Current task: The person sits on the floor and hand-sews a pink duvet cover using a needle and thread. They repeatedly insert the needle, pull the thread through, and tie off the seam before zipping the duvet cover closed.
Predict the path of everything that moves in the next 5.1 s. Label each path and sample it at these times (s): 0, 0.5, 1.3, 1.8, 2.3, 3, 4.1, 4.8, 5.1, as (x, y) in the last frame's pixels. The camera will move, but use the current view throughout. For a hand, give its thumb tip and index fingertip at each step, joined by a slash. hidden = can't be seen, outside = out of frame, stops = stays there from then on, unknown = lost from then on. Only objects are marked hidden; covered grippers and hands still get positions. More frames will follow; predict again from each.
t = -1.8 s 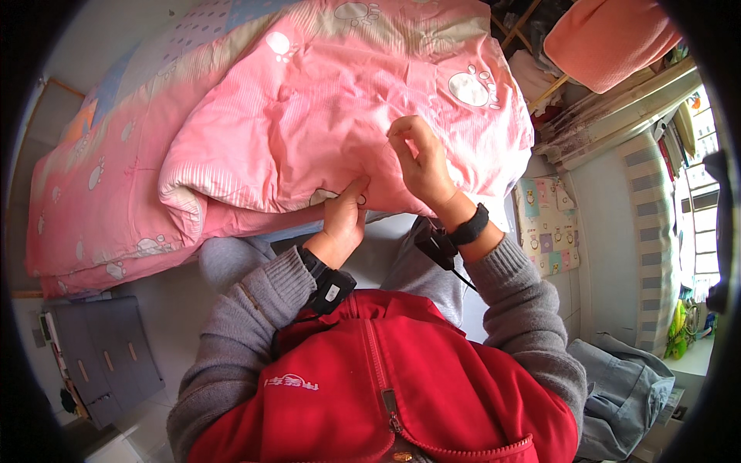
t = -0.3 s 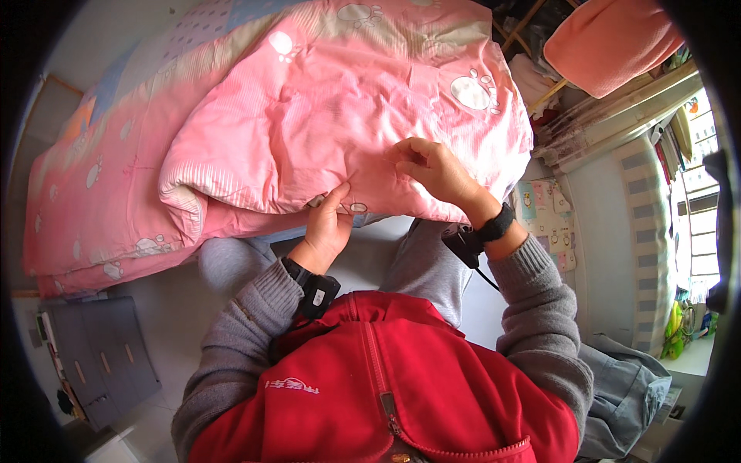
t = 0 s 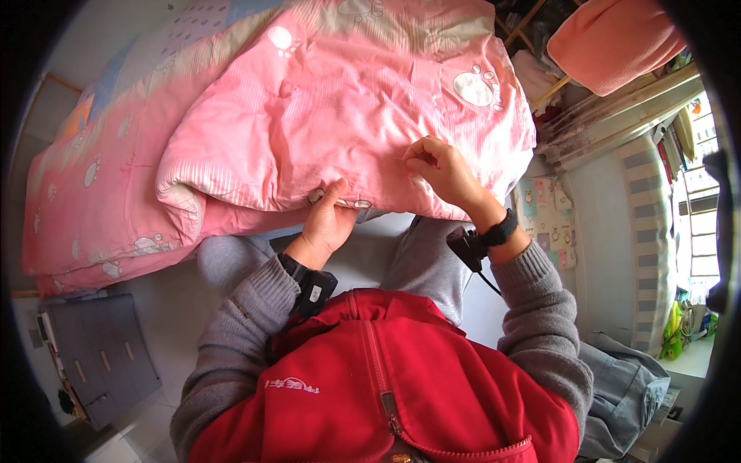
pink paw-print duvet: (342, 113) (346, 113) (371, 115) (381, 118) (369, 122) (355, 116) (339, 113) (333, 111) (330, 111)
sewing needle with thread: (402, 160) (426, 143) (544, 164) (619, 269) (520, 197) (393, 175) (377, 167) (365, 162) (365, 158)
left hand: (344, 181)/(342, 174) (340, 180)/(339, 177) (398, 192)/(409, 202) (394, 173)/(399, 174) (362, 198)/(366, 204) (353, 193)/(349, 186) (347, 183)/(345, 174) (347, 182)/(348, 171) (347, 179)/(350, 168)
right hand: (411, 163)/(408, 159) (431, 154)/(426, 144) (555, 170)/(546, 166) (619, 272)/(618, 268) (520, 200)/(518, 200) (404, 179)/(403, 173) (384, 169)/(384, 166) (382, 170)/(376, 168) (389, 166)/(378, 162)

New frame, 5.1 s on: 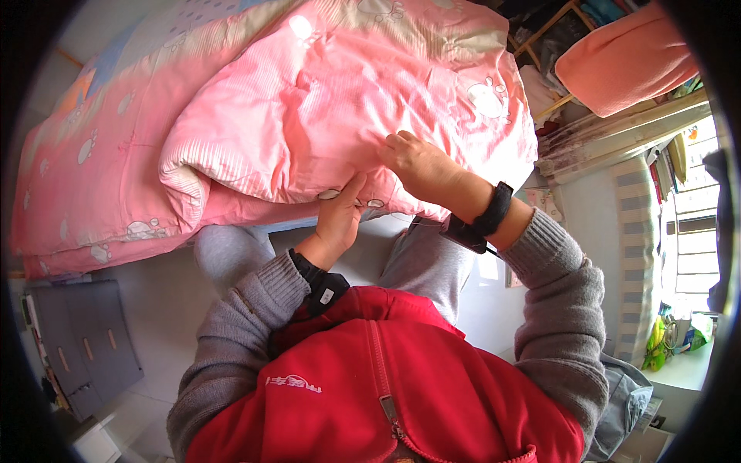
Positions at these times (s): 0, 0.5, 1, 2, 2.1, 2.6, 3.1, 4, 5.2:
pink paw-print duvet: (347, 106) (345, 103) (344, 105) (346, 103) (347, 103) (347, 102) (345, 102) (345, 103) (363, 107)
left hand: (358, 176)/(361, 165) (362, 179)/(368, 170) (368, 178)/(376, 171) (367, 175)/(376, 167) (368, 176)/(377, 167) (371, 177)/(377, 176) (371, 177)/(376, 170) (372, 177)/(372, 171) (370, 208)/(380, 180)
right hand: (401, 167)/(390, 161) (398, 166)/(388, 161) (392, 168)/(386, 163) (390, 166)/(395, 158) (393, 166)/(394, 158) (390, 166)/(393, 162) (390, 165)/(404, 158) (387, 164)/(399, 159) (403, 227)/(400, 223)

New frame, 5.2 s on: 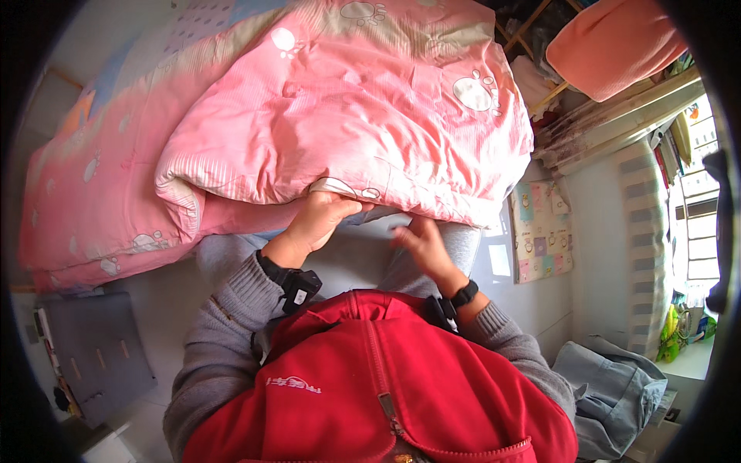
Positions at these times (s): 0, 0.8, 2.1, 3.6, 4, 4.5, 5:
sewing needle with thread: hidden (376, 82) (360, 162) (375, 138) (349, 126) (345, 117) (344, 121)
left hand: (359, 209)/(367, 181) (327, 120)/(327, 121) (334, 125)/(319, 79) (332, 139)/(333, 132) (331, 133)/(334, 135) stops
right hand: (397, 227)/(395, 223) (382, 86)/(382, 76) (366, 158)/(365, 159) (387, 147)/(387, 143) (356, 129)/(354, 127) (353, 124)/(352, 119) (350, 122)/(350, 119)

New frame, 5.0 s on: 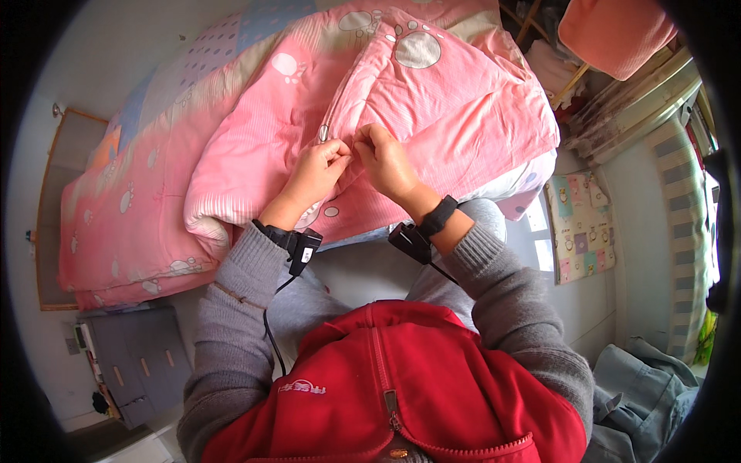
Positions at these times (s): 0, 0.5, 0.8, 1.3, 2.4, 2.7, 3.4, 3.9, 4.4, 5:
sewing needle with thread: (353, 142) (372, 129) (418, 134) (412, 133) (374, 149) (417, 152) (434, 159) (437, 159) (427, 176) (425, 171)
left hand: (349, 157)/(347, 159) (331, 149)/(331, 151) (310, 144)/(311, 147) (295, 142)/(284, 147) (347, 147)/(324, 110) (349, 149)/(327, 112) (325, 145)/(313, 137) (298, 132)/(289, 136) (291, 142)/(295, 139) (352, 150)/(321, 107)
right hand: (359, 144)/(359, 140) (377, 128)/(371, 129) (424, 132)/(420, 132) (411, 137)/(408, 136) (384, 151)/(381, 148) (423, 156)/(419, 153) (438, 160)/(434, 158) (440, 161)/(437, 159) (428, 177)/(425, 175) (427, 172)/(424, 169)

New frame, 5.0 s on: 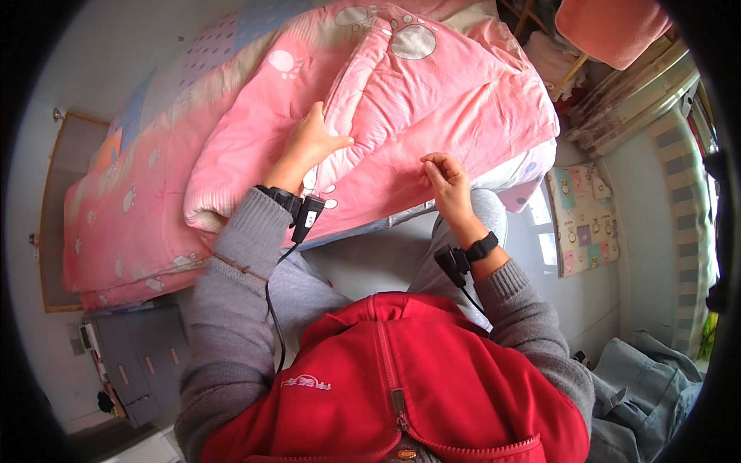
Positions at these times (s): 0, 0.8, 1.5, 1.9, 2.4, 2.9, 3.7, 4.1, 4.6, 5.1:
sewing needle with thread: (424, 162) (513, 176) (556, 203) (407, 167) (360, 154) (358, 152) (357, 151) (357, 153) (355, 152) (351, 141)
left hand: (350, 142)/(319, 101) (345, 138)/(326, 115) (343, 134)/(325, 113) (342, 127)/(329, 117) (339, 129)/(344, 122) (339, 130)/(345, 124) stops
right hand: (426, 163)/(422, 160) (514, 181)/(512, 176) (557, 203)/(556, 199) (415, 171)/(413, 168) (366, 157)/(364, 155) (362, 157)/(364, 155) (361, 155)/(363, 153) (360, 158)/(363, 156) (358, 156)/(362, 152) (360, 141)/(367, 141)

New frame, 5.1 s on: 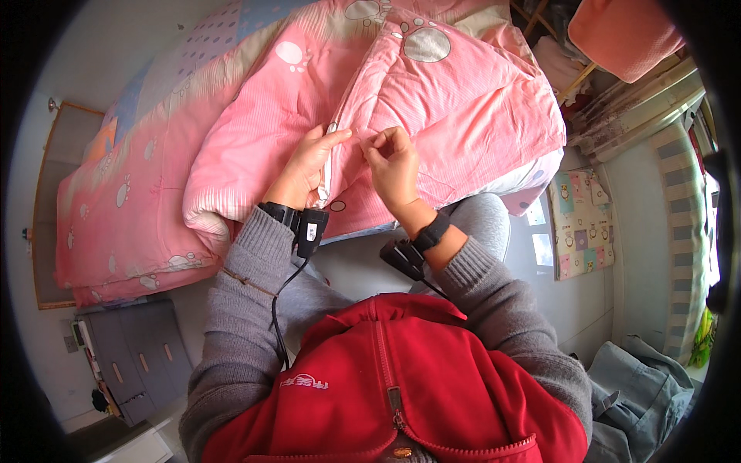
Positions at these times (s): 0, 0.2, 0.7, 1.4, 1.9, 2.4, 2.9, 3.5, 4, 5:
pink paw-print duvet: (361, 113) (360, 113) (360, 114) (361, 115) (362, 114) (360, 108) (361, 104) (350, 107) (350, 115) (301, 116)
sewing needle with thread: (360, 141) (365, 131) (383, 54) (463, 15) outside (384, 81) hidden hidden hidden hidden
left hand: (349, 129)/(350, 127) (349, 131)/(351, 126) (353, 131)/(348, 123) (356, 128)/(351, 122) (354, 118)/(340, 96) (368, 139)/(363, 134) (363, 144)/(363, 140) (379, 183)/(378, 178) (387, 205)/(397, 198) (407, 187)/(411, 182)
right hand: (370, 142)/(377, 142) (370, 134)/(374, 132) (382, 52)/(380, 57) unknown

